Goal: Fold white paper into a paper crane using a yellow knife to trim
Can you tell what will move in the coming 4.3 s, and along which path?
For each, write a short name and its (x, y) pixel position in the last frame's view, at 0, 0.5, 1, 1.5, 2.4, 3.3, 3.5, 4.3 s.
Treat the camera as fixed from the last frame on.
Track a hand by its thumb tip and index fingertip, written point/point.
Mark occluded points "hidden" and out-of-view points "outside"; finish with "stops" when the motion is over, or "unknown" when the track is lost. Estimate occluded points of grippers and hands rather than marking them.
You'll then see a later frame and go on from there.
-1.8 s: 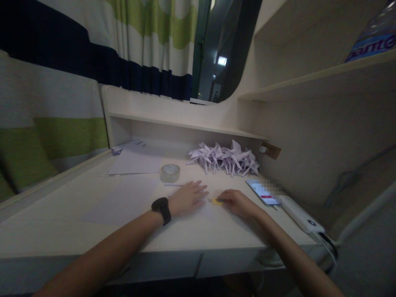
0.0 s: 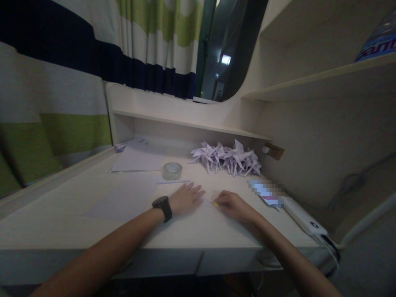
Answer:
yellow utility knife: (218, 204) (229, 208) (229, 206) (229, 206) (221, 206) stops
right hand: (218, 207)/(214, 208) (212, 213)/(206, 207) (212, 211)/(207, 202) (215, 209)/(207, 206) (216, 210)/(211, 204) (221, 211)/(218, 205) stops

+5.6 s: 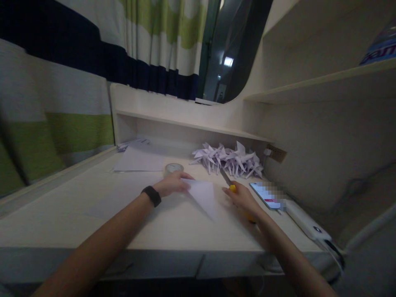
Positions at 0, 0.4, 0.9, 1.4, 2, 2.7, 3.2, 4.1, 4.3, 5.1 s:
yellow utility knife: (236, 191) (221, 180) (225, 183) (216, 186) (217, 186) (224, 193) (222, 206) stops
folded white paper: (202, 196) (202, 193) (203, 199) (203, 202) (203, 202) (206, 202) (203, 208) (199, 204) (201, 203) (196, 204)
left hand: (190, 188)/(194, 183) (192, 186)/(194, 180) (195, 181)/(195, 177) (197, 195)/(200, 192) (197, 196)/(199, 193) (194, 196)/(195, 196) (189, 202)/(191, 200) (188, 199)/(188, 196) (191, 198)/(194, 187) (189, 197)/(192, 188)
right hand: (224, 189)/(226, 187) (208, 181)/(212, 176) (211, 186)/(213, 187) (208, 190)/(207, 189) (211, 191)/(207, 191) (221, 192)/(219, 192) (222, 210)/(215, 203) (225, 215)/(217, 213) (222, 215)/(216, 210) (221, 214)/(216, 211)

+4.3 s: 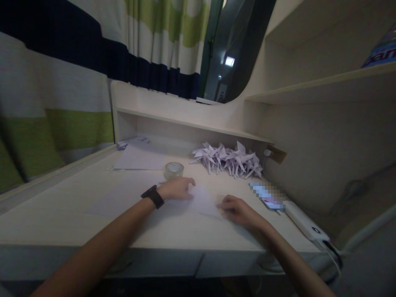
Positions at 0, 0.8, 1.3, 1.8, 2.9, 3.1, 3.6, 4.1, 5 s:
yellow utility knife: (225, 207) (224, 207) (224, 207) (223, 211) (225, 215) (233, 215) stops
folded white paper: (200, 202) (195, 204) (197, 206) (198, 213) stops
left hand: (191, 198)/(194, 186) (189, 196)/(192, 187) (197, 193)/(199, 186) (213, 216)/(215, 202) (213, 214)/(216, 202) unknown
right hand: (222, 214)/(216, 209) (221, 213)/(215, 210) (220, 213)/(216, 210) (221, 214)/(217, 212) (221, 218)/(215, 213) (221, 222)/(215, 216) (222, 222)/(215, 221) (220, 219)/(218, 219) (219, 220)/(215, 223)

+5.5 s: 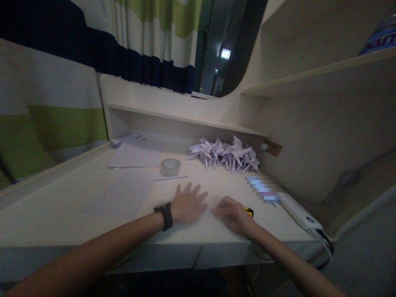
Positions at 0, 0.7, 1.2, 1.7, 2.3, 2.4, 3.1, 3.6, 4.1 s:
yellow utility knife: (231, 210) (230, 209) (228, 210) (228, 210) (225, 215) (225, 215) (233, 217) (229, 197) (228, 195)
folded white paper: (196, 210) (195, 208) (196, 208) (195, 209) (195, 209) (195, 210) (195, 210) (195, 209) (203, 187)
left hand: (208, 206)/(207, 193) (200, 198)/(201, 189) (200, 199)/(201, 189) (203, 204)/(207, 194) unknown
right hand: (217, 214)/(211, 214) (217, 214)/(211, 212) (217, 215)/(212, 213) (219, 215)/(214, 214) (218, 217)/(215, 216) (219, 218)/(215, 217) (229, 221)/(227, 219) (226, 199)/(223, 198) (214, 190)/(211, 183)

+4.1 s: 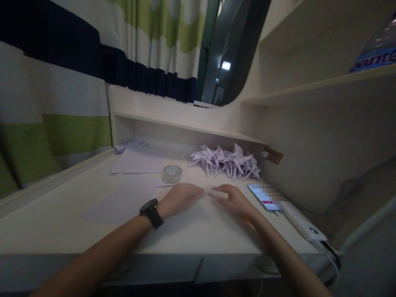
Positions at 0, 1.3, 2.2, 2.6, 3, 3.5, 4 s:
yellow utility knife: (230, 204) (254, 218) stops
folded white paper: (205, 195) (199, 198) (201, 198) (203, 190) (201, 186) stops
left hand: (203, 195)/(205, 198) (197, 190)/(195, 196) (197, 192)/(194, 197) (193, 184)/(193, 188) (198, 198)/(199, 178) (198, 196)/(197, 178) (202, 195)/(201, 183)
right hand: (215, 198)/(213, 191) (205, 184)/(205, 187) (204, 185)/(207, 186) (205, 183)/(206, 184) (203, 184)/(202, 187) (200, 186)/(201, 191) (201, 184)/(204, 189)

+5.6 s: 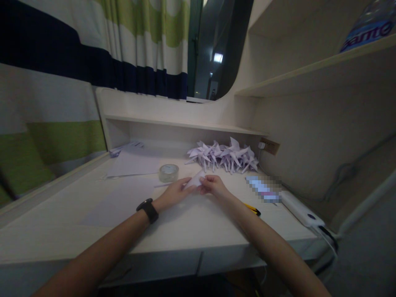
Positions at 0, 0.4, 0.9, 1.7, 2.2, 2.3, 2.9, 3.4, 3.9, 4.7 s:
left hand: (195, 186)/(198, 182) (198, 189)/(201, 183) (198, 189)/(201, 188) (197, 187)/(200, 190) stops

